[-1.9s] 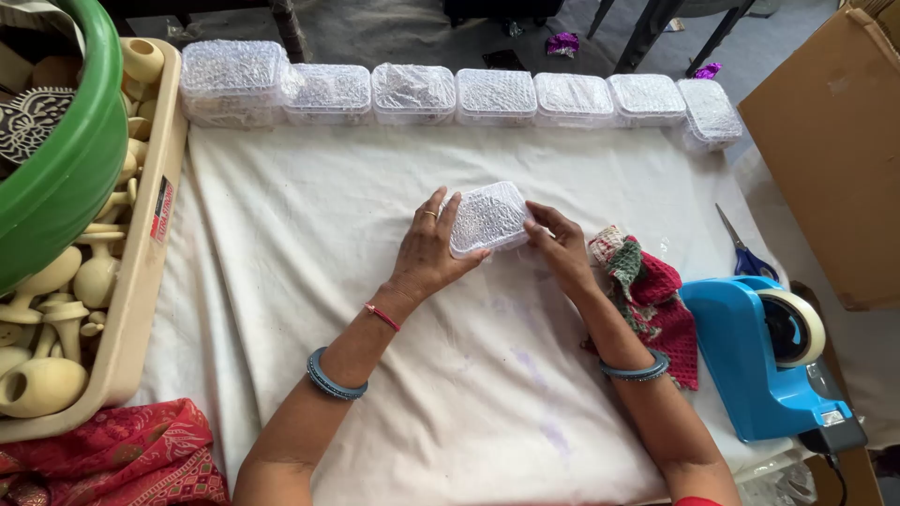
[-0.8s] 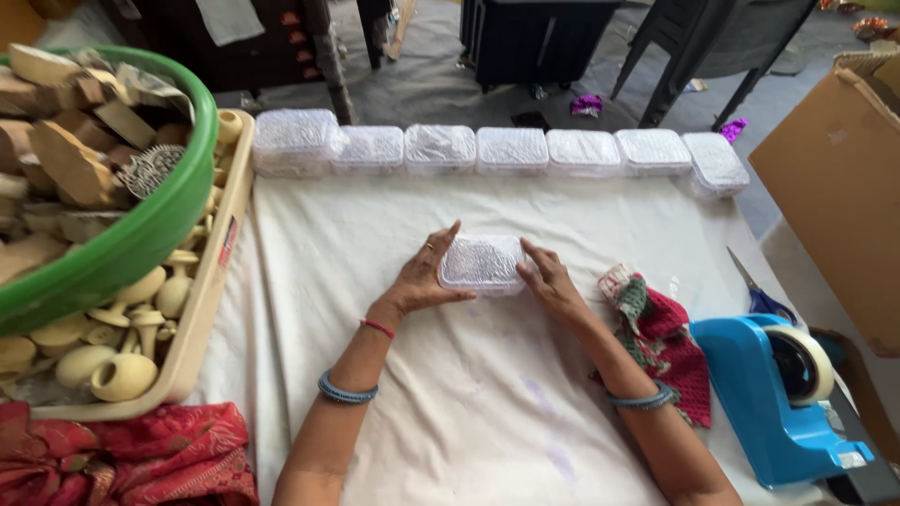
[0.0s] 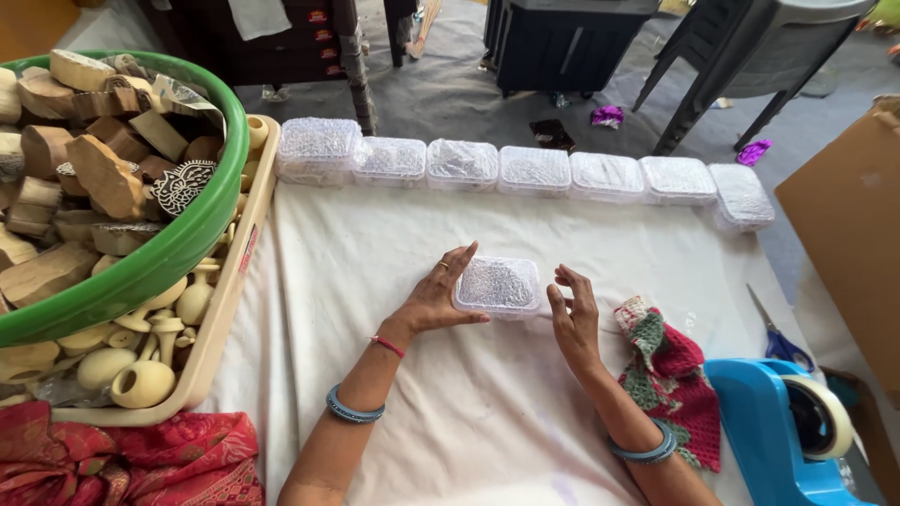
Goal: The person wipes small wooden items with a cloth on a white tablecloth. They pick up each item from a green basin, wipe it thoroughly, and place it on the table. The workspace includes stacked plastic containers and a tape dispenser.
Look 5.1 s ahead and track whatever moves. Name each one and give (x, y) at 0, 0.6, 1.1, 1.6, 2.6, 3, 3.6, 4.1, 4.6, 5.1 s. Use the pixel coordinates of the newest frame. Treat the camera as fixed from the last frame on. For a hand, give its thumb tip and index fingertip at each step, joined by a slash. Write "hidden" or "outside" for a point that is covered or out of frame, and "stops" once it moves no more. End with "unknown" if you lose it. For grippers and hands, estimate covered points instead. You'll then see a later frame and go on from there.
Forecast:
clear plastic container with bubble wrap lining: (496, 287) (492, 293) (488, 300) (486, 299) (480, 246) (400, 152) (383, 138) (370, 141) (372, 140) (365, 139)
left hand: (487, 323)/(474, 242) (461, 288)/(451, 251) (451, 293)/(437, 252) (455, 283)/(448, 265) (421, 264)/(442, 264) (442, 268)/(452, 270) (447, 268)/(460, 273) (449, 273)/(462, 276) (453, 278)/(465, 278) (455, 280)/(465, 280)
right hand: (550, 287)/(559, 266) (512, 321)/(537, 262) (528, 303)/(533, 270) (530, 299)/(526, 282) (528, 256)/(524, 260) (444, 153)/(444, 164) (416, 130)/(425, 141) (383, 167)/(385, 105) (393, 174)/(373, 124) (380, 180)/(364, 120)

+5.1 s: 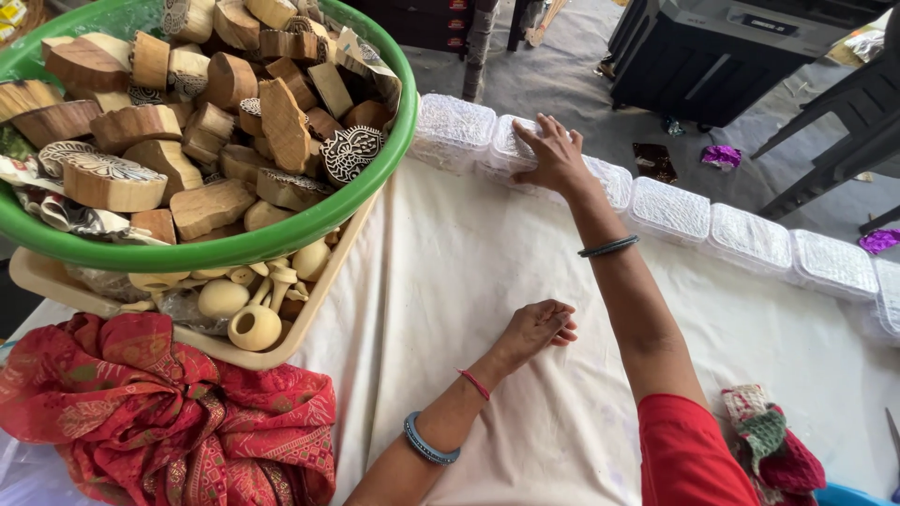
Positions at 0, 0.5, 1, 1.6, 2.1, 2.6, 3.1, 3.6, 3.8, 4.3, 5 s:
red and green knitted cloth: (771, 447) (771, 447) (727, 480) (751, 461) (674, 371) (663, 372) (663, 378) (661, 377) (669, 374) (672, 375) (691, 346)
leaf-shaped carved wooden printing block: (285, 125) (285, 125) (285, 125) (285, 125) (285, 125) (258, 102) (236, 83) (195, 3) (325, 58) (571, 297) (633, 336)
left hand: (568, 312)/(573, 313) (565, 312)/(572, 311) (562, 320)/(566, 315) (565, 323)/(567, 317) (566, 334)/(565, 324) (277, 68)/(203, 41) (256, 92)/(195, 54) (214, 32)/outside (250, 30)/outside (567, 264)/(584, 277) (632, 305)/(656, 314)
right hand: (509, 185)/(513, 121) (593, 301)/(595, 286) (692, 437)/(723, 390) (726, 463)/(760, 422) (667, 369)/(675, 342) (651, 371)/(665, 344) (648, 379)/(669, 351) (659, 368)/(667, 348) (656, 376)/(683, 338) (672, 370)/(684, 340) (695, 339)/(716, 313)

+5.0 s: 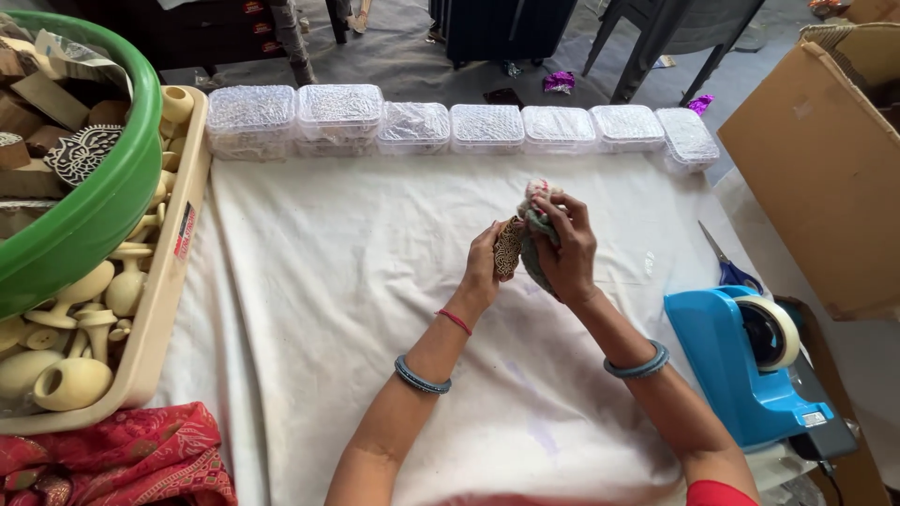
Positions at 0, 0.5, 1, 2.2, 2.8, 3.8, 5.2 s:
red and green knitted cloth: (537, 233) (514, 258) (493, 265) (497, 254) (498, 246) (499, 253) (537, 257)
leaf-shaped carved wooden printing block: (508, 249) (502, 257) (498, 230) (492, 256) (490, 251) (492, 253) (502, 236)
left hand: (496, 222)/(518, 222) (497, 228)/(521, 224) (478, 216)/(506, 211) (486, 219)/(507, 217) (485, 222)/(501, 216) (482, 219)/(499, 221) (490, 216)/(510, 220)
right hand: (538, 226)/(539, 196) (520, 274)/(515, 246) (508, 274)/(499, 251) (498, 269)/(484, 239) (498, 260)/(491, 232) (503, 273)/(491, 244) (542, 229)/(542, 215)

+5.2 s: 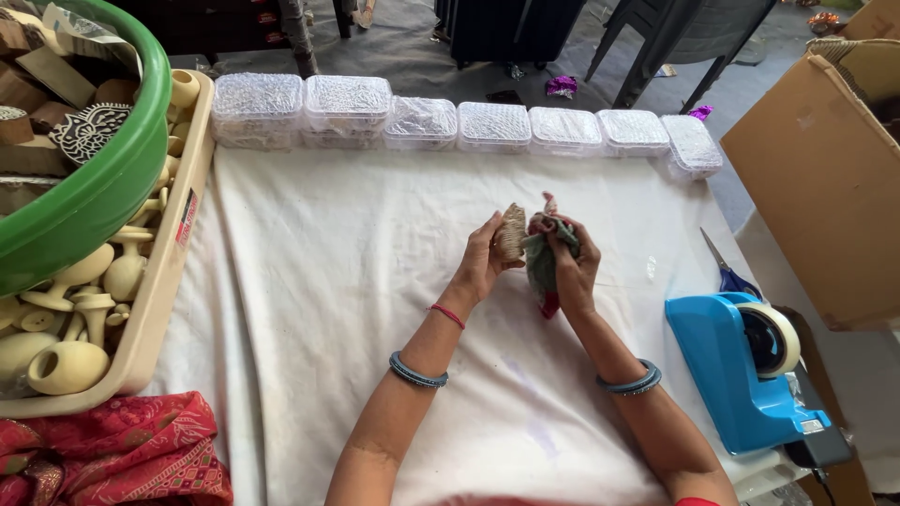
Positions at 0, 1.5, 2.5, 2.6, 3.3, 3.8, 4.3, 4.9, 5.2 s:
red and green knitted cloth: (546, 259) (500, 267) (532, 276) (536, 271) (510, 276) (533, 273) (500, 293) (496, 277) (514, 263)
leaf-shaped carved wooden printing block: (510, 236) (496, 225) (494, 230) (482, 234) (490, 242) (508, 259) (474, 241) (489, 242) (494, 263)
left hand: (502, 215)/(520, 220) (478, 206)/(501, 225) (480, 206)/(489, 201) (466, 205)/(482, 197) (475, 206)/(503, 204) (509, 222)/(530, 236) (453, 205)/(476, 216) (461, 207)/(502, 216) (472, 207)/(514, 219)
right hand: (553, 231)/(553, 217) (509, 283)/(501, 251) (521, 257)/(529, 240) (526, 255)/(535, 236) (517, 282)/(507, 253) (532, 253)/(528, 231) (505, 294)/(493, 268) (508, 292)/(493, 262) (518, 278)/(508, 246)

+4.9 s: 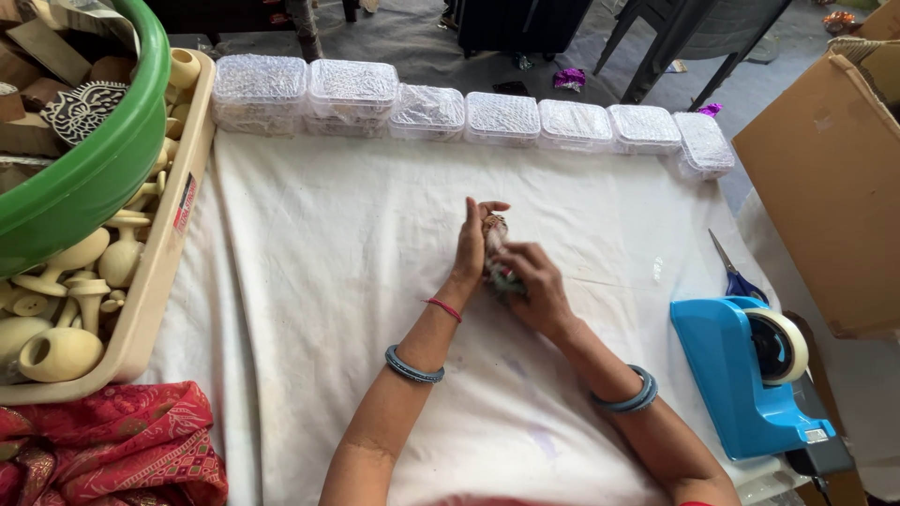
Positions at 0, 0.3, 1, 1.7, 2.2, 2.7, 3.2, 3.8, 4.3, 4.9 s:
red and green knitted cloth: (501, 270) (518, 256) (519, 253) (517, 259) (519, 258) (520, 253) (488, 288) (523, 261) (522, 257) (524, 271)
leaf-shaped carved wooden printing block: (494, 235) (498, 256) (500, 257) (500, 252) (500, 254) (503, 260) (474, 229) (500, 247) (503, 259) (474, 236)
left hand: (466, 199)/(507, 209) (477, 199)/(519, 213) (490, 202)/(525, 220) (496, 204)/(522, 216) (489, 202)/(524, 213) (498, 207)/(529, 221) (449, 187)/(483, 191) (486, 202)/(518, 204) (503, 210)/(526, 215) (462, 195)/(486, 189)
right hand: (512, 285)/(497, 254) (523, 271)/(513, 239) (523, 266)/(518, 233) (524, 268)/(516, 238) (520, 267)/(516, 237) (526, 272)/(516, 238) (492, 304)/(475, 277) (522, 262)/(518, 231) (527, 268)/(516, 233) (513, 261)/(515, 241)

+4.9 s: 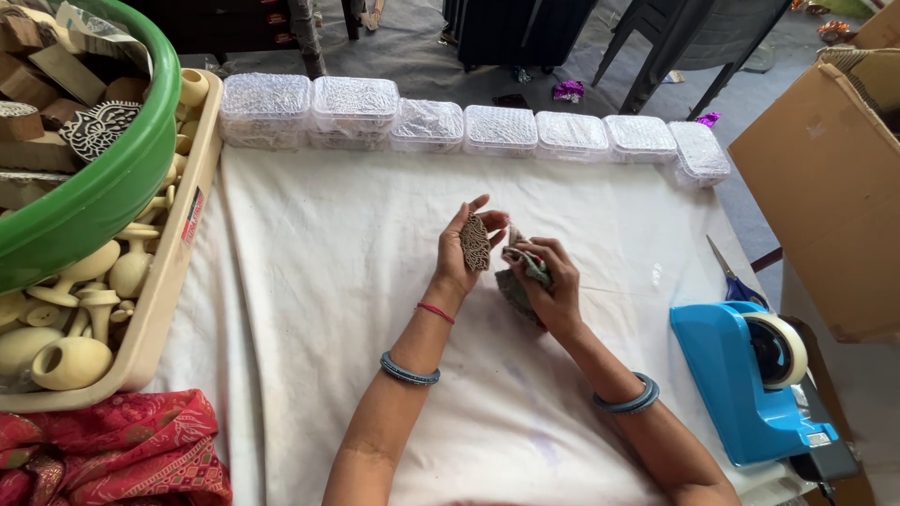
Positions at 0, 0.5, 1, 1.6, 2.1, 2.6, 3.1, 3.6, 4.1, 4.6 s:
red and green knitted cloth: (525, 277) (531, 276) (496, 281) (543, 268) (537, 275) (559, 262) (555, 265) (536, 268) (530, 259) (552, 270)
leaf-shaped carved wooden printing block: (475, 243) (503, 262) (472, 237) (528, 228) (505, 212) (536, 235) (517, 231) (521, 240) (519, 242) (522, 234)
left hand: (464, 203)/(487, 196) (510, 217)/(528, 205) (451, 203)/(467, 193) (524, 232)/(529, 214) (506, 221)/(509, 204) (532, 253)/(535, 218) (522, 242)/(504, 196) (524, 251)/(524, 194) (517, 253)/(523, 195) (525, 241)/(511, 215)
right hand: (514, 267)/(516, 248) (527, 243)/(526, 233) (497, 289)/(492, 259) (545, 234)/(553, 210) (534, 256)/(534, 233) (567, 228)/(565, 214) (558, 233)/(568, 223) (534, 249)/(529, 229) (533, 255)/(524, 232) (558, 246)/(554, 224)

